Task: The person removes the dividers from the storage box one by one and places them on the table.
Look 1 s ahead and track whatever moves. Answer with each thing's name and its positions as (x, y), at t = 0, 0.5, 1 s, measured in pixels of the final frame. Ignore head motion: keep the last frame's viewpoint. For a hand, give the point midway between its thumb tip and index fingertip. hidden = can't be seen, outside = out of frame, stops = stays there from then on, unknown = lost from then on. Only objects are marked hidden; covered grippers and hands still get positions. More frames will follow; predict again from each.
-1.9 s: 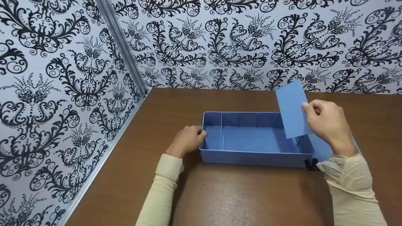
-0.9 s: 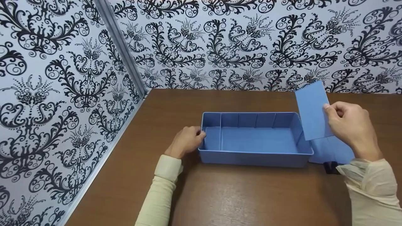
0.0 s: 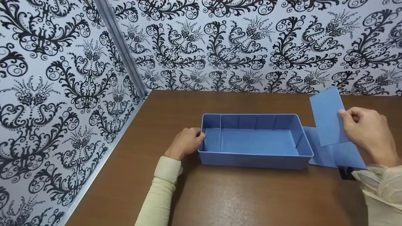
blue plastic divider: (330, 116) (336, 118) (349, 121)
right hand: (341, 117) (348, 118) (364, 121)

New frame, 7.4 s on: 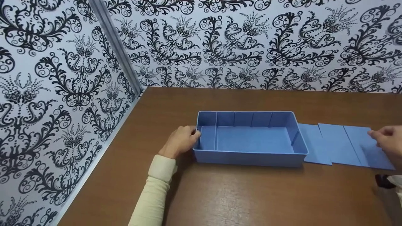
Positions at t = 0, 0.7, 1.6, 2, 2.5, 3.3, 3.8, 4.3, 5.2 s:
blue plastic divider: (216, 131) (216, 131) (216, 131) (216, 131) (216, 131) (216, 131) (223, 126) (225, 126) (229, 124)
left hand: (199, 136) (200, 134) (202, 134) (204, 132) stops
right hand: (374, 137) (330, 128) (263, 135) (245, 134) (227, 135) (218, 138) (220, 137) (221, 138) (222, 132)

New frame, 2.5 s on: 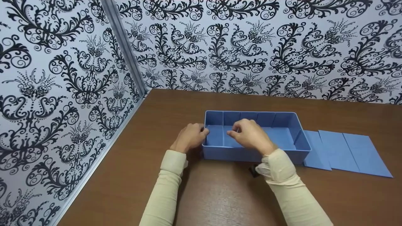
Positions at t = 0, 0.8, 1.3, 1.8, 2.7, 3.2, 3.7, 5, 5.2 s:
blue plastic divider: (223, 129) (223, 129) (229, 127) (231, 127) (235, 125) (236, 122) (236, 120) (122, 102) (122, 101)
left hand: (208, 132) (208, 133) (207, 133) (207, 134) (207, 133) (207, 133) (207, 133) (144, 123) (143, 123)
right hand: (230, 137) (222, 140) (224, 139) (225, 139) (226, 134) (226, 132) (225, 131) (147, 115) (147, 115)

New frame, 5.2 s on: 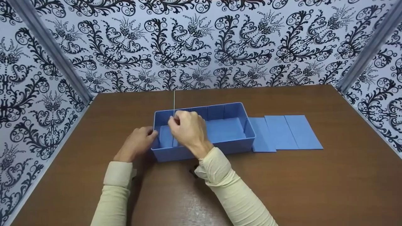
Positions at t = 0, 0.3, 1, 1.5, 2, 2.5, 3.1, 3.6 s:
blue plastic divider: (174, 110) (177, 109) (212, 101) (257, 92) (294, 96) (314, 106) (326, 118) (328, 123)
right hand: (176, 124) (180, 123) (219, 105) (267, 97) (305, 102) (326, 112) (338, 122) (341, 127)

